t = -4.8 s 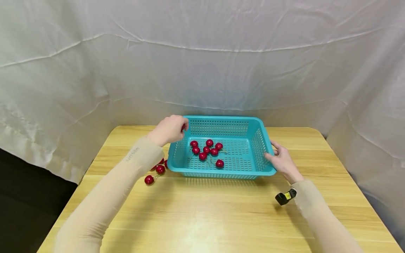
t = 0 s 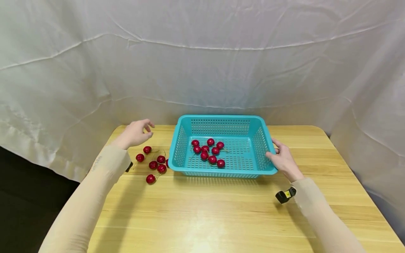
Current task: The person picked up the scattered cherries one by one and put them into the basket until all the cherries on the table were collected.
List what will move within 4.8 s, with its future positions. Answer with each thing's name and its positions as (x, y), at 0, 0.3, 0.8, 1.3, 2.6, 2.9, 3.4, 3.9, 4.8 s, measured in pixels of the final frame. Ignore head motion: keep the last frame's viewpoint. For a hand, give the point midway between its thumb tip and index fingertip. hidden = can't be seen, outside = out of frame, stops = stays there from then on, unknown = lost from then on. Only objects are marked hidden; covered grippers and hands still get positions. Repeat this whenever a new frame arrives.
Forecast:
red cherry: (140, 157) (140, 157) (140, 157) (140, 157) (141, 157) (141, 157) (137, 157) (137, 152) (152, 131)
left hand: (154, 131) (144, 142) (141, 153) (143, 157) (145, 160) (144, 162) (142, 163) (141, 159) (155, 136)

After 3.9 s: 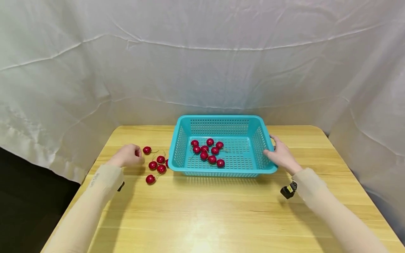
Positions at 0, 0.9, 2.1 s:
red cherry: (137, 153) (151, 131) (204, 124)
left hand: (141, 159) (155, 137) (205, 130)

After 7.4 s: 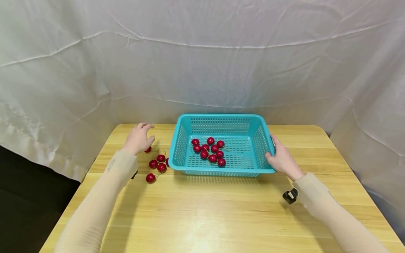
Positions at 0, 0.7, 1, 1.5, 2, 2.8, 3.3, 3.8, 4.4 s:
red cherry: (148, 149) (150, 149) (150, 150) (150, 151) (148, 149) (148, 138) (153, 128) (160, 117) (180, 113)
left hand: (155, 131) (157, 149) (156, 152) (153, 153) (152, 151) (151, 143) (156, 132) (163, 122) (184, 117)

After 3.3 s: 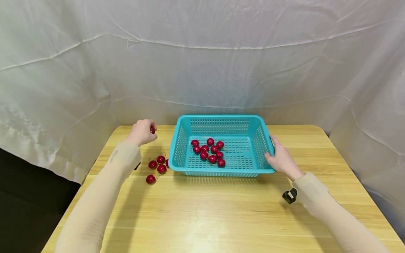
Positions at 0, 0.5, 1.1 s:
red cherry: (153, 129) (160, 119) (179, 114)
left hand: (156, 133) (163, 123) (183, 118)

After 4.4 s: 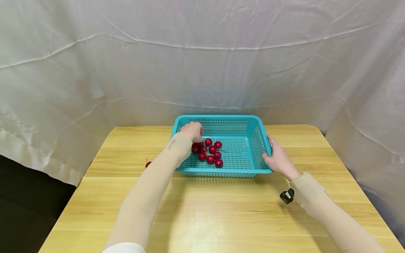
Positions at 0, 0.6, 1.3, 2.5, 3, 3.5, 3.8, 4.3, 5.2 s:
red cherry: hidden hidden (148, 181) (148, 181) (148, 181) (149, 178) (150, 176) (154, 176) (160, 175)
left hand: (203, 137) (197, 131) (180, 118) (156, 158) (156, 173) (158, 177) (159, 176) (163, 175) (165, 179)

